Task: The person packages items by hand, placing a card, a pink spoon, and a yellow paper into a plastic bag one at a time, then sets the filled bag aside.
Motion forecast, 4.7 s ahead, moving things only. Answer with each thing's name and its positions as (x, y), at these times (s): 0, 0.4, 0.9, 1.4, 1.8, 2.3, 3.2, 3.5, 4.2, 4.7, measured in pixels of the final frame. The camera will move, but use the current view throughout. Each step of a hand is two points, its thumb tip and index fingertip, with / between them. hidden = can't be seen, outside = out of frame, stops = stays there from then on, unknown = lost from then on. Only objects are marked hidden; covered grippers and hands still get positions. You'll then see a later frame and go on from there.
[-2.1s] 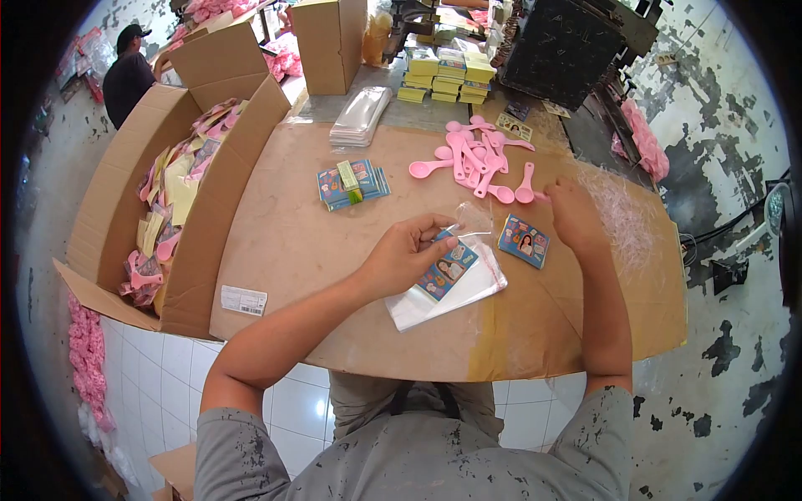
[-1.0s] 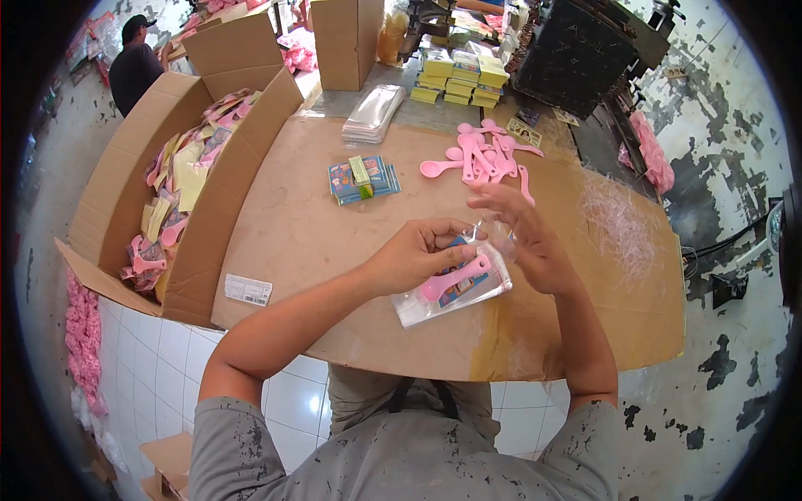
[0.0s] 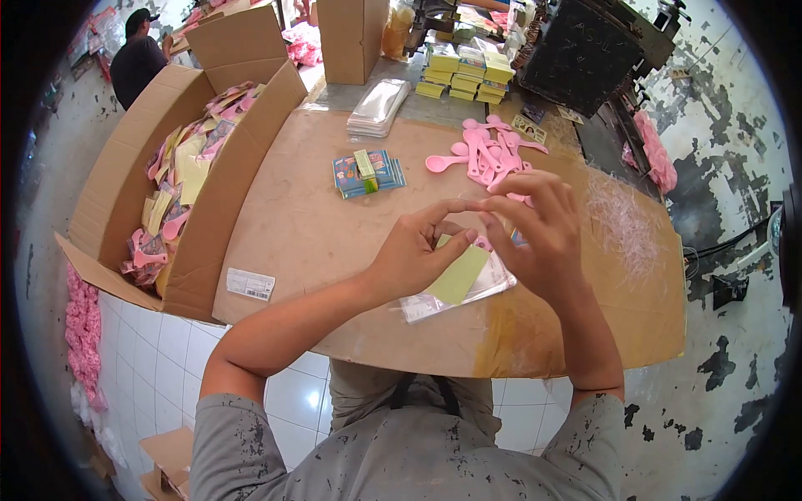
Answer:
blue picture card with yellow back: (456, 271) (454, 278) (452, 260) (449, 263) (451, 261) (476, 261) (476, 259) (473, 261) (472, 249) (478, 236)
pink plastic spoon: (478, 243) (474, 240) (469, 237) (455, 262) (457, 261) (465, 261) (478, 260) (476, 262) (475, 251) (480, 237)
clear plastic bag: (457, 264) (457, 270) (452, 257) (449, 259) (451, 259) (476, 261) (476, 260) (473, 262) (472, 250) (478, 236)
left hand: (472, 237)/(478, 207) (471, 251)/(475, 208) (468, 228)/(473, 214) (464, 224)/(465, 211) (462, 219)/(463, 208) (467, 227)/(471, 215) (455, 232)/(468, 224) (463, 233)/(466, 226) (462, 225)/(466, 211) (463, 235)/(464, 212)
right hand: (494, 215)/(493, 204) (489, 213)/(493, 202) (658, 224)/(660, 219) (623, 225)/(628, 226) (478, 257)/(475, 231) (497, 235)/(493, 225) (509, 236)/(501, 230) (498, 239)/(495, 231) (487, 252)/(482, 229) (494, 241)/(491, 226)

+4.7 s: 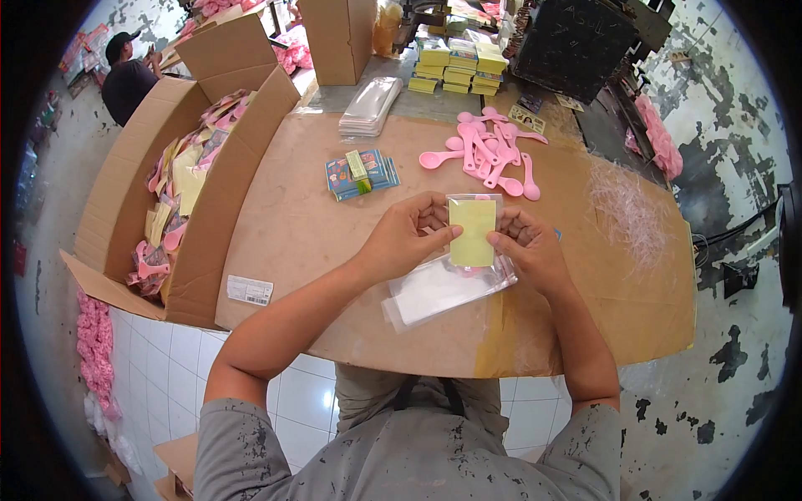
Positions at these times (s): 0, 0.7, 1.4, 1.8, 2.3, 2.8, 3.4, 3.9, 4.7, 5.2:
blue picture card with yellow back: hidden hidden (533, 234) (540, 220) (485, 264) (509, 212) (467, 248) (441, 254) (442, 254) (442, 263)
pink plastic spoon: (499, 182) (499, 182) (499, 182) (499, 182) (499, 182) (499, 182) (499, 182) (504, 186) (509, 200) (496, 215)
clear plastic bag: hidden hidden (451, 279) (451, 279) (439, 272) (439, 254) (462, 255) (450, 243) (449, 254) (449, 261)
left hand: (457, 233)/(458, 208) (456, 225)/(460, 205) (425, 184)/(425, 169) (457, 258)/(455, 245) (447, 221)/(448, 217) (454, 228)/(453, 200) (466, 254)/(469, 211) (456, 237)/(462, 209) (463, 244)/(469, 213) (465, 253)/(474, 236)
right hand: (490, 237)/(486, 222) (498, 226)/(494, 219) (542, 242)/(547, 221) (547, 228)/(553, 213) (493, 271)/(487, 256) (522, 217)/(526, 192) (489, 238)/(485, 231) (511, 189)/(510, 175) (507, 199)/(527, 154) (497, 216)/(513, 169)

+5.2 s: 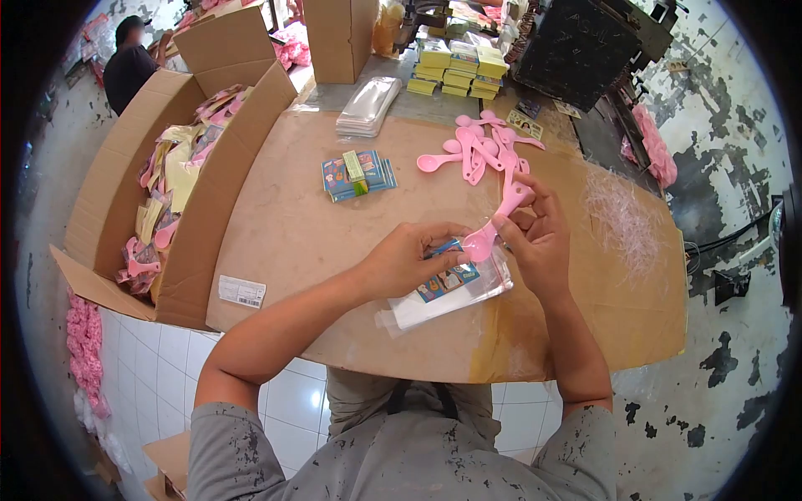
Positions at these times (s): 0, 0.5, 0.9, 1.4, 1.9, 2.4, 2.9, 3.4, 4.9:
blue picture card with yellow back: (445, 271) (439, 270) (442, 286) (451, 285) (461, 285) (449, 284) (452, 273) (456, 262) (465, 258)
pink plastic spoon: (496, 222) (471, 238) (442, 284) (495, 264) hidden hidden hidden hidden (463, 272)
clear plastic bag: (447, 267) (443, 266) (439, 283) (460, 275) (456, 281) (448, 276) (453, 270) (457, 260) (466, 260)
left hand: (463, 259)/(473, 242) (464, 247)/(472, 230) (467, 260)/(480, 243) (478, 301)/(494, 239) (465, 256)/(482, 237) (459, 251)/(468, 216) (457, 235)/(467, 206) (450, 215)/(456, 191) (448, 227)/(457, 223)
right hand: (498, 223)/(515, 175) (490, 229)/(499, 197) (497, 239)/(485, 221) (520, 255)/(516, 243) (501, 226)/(502, 214) (478, 226)/(480, 212) (586, 204)/(582, 206) (635, 220)/(636, 199) (491, 239)/(484, 230)

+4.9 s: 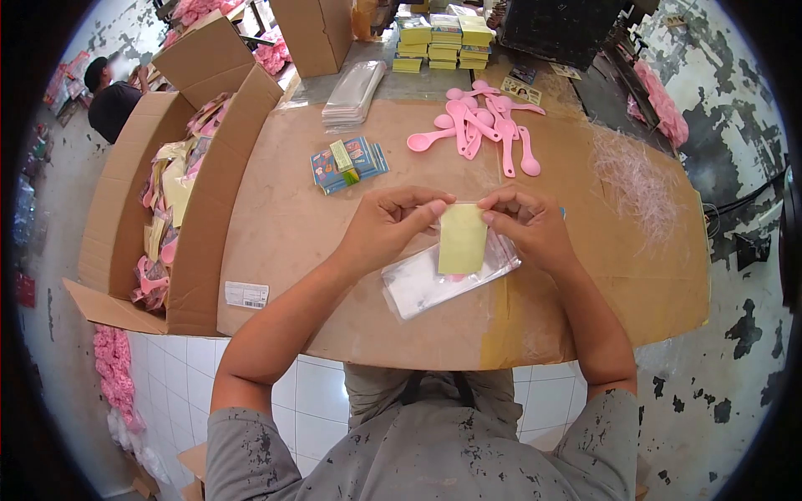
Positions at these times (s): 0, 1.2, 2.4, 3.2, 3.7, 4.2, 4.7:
clear plastic bag: (462, 242) (179, 129) hidden hidden hidden hidden hidden
blue picture card with yellow back: (535, 217) (535, 217) (510, 210) (447, 255) (441, 254) (446, 254) (441, 261)
pink plastic spoon: (528, 152) (528, 152) (528, 152) (528, 152) (535, 152) (494, 190) (489, 191)
clear plastic bag: hidden (447, 271) (444, 232) (449, 253) (445, 248) (447, 252) (443, 258)
left hand: (439, 208)/(449, 202) (345, 134)/(349, 120) (451, 220)/(449, 192) (459, 235)/(464, 203) (454, 231)/(459, 210) (458, 231)/(466, 207) (458, 230)/(465, 213)
right hand: (489, 215)/(481, 207) (557, 194)/(557, 180) (521, 205)/(517, 188) (494, 229)/(486, 215) (538, 160)/(543, 152) (510, 173)/(510, 133) (504, 180)/(510, 142)

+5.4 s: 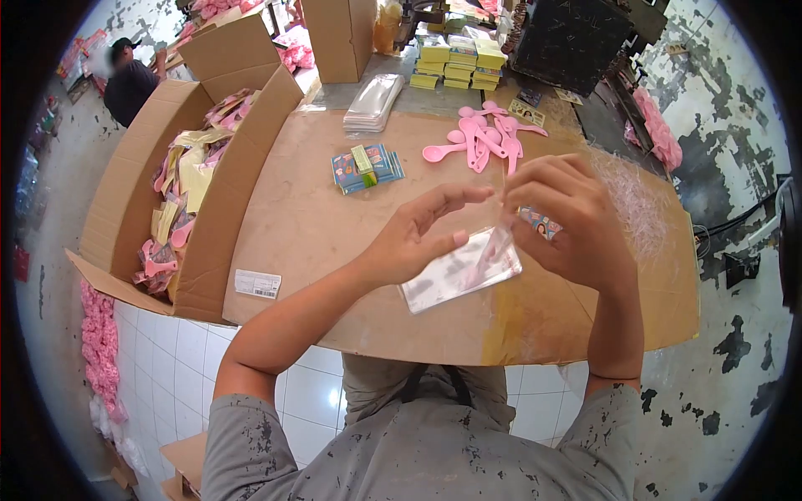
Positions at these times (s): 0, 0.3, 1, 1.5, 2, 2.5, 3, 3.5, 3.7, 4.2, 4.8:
blue picture card with yellow back: (462, 257) (468, 255) (475, 279) (477, 264) (482, 239) (481, 250) (479, 246) (452, 178) (211, 85) hidden hidden
pink plastic spoon: (486, 257) (475, 229) (469, 296) (480, 282) (483, 255) (483, 262) (481, 263) (467, 208) hidden hidden hidden
clear plastic bag: (484, 248) (471, 245) (475, 270) (477, 261) (482, 240) (481, 251) (479, 248) (452, 180) (211, 85) hidden hidden
clear plastic bag: hidden hidden hidden hidden hidden hidden hidden (460, 268) (460, 268) (461, 258) (460, 217)
left hand: (470, 240)/(484, 195) (478, 239)/(488, 199) (470, 238)/(481, 209) (470, 221)/(476, 198) (464, 213)/(471, 194) (464, 231)/(474, 218) (462, 223)/(471, 215) (422, 181)/(421, 167) (317, 124)/(332, 103) (467, 242)/(461, 225) (459, 214)/(458, 187)
right hand: (520, 213)/(519, 202) (507, 221)/(506, 206) (539, 173)/(544, 169) (642, 207)/(644, 190) (498, 223)/(492, 206) (507, 225)/(500, 220) (503, 227)/(497, 210) (519, 209)/(512, 188) (548, 202)/(548, 189) (550, 214)/(554, 206) (521, 212)/(521, 196)

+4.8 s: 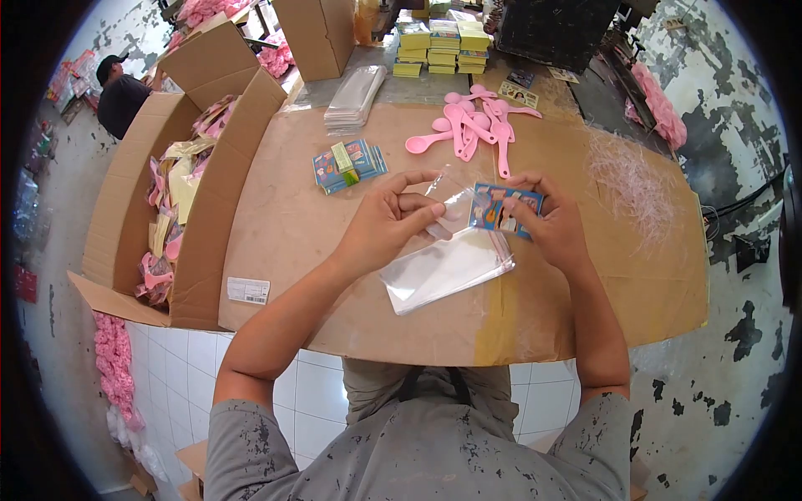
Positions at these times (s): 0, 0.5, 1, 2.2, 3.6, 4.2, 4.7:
blue picture card with yellow back: (505, 210) (477, 240) (430, 247) (435, 274) (387, 287) (400, 284) (396, 267)
pink plastic spoon: (503, 149) (503, 149) (501, 149) (444, 264) (421, 297) (409, 299) (421, 275)
clear plastic bag: (441, 213) (456, 255) (442, 236) (444, 263) (431, 263) (424, 268) (426, 252)
left hand: (439, 210)/(438, 180) (460, 251)/(466, 206) (449, 225)/(455, 194) (457, 246)/(471, 236) (446, 231)/(454, 200) (439, 235)/(447, 201) (432, 208)/(443, 185)
right hand: (509, 203)/(509, 185) (484, 223)/(479, 207) (508, 153)/(519, 152) (465, 219)/(418, 189) (448, 211)/(450, 195) (466, 187)/(456, 170) (670, 226)/(668, 198)

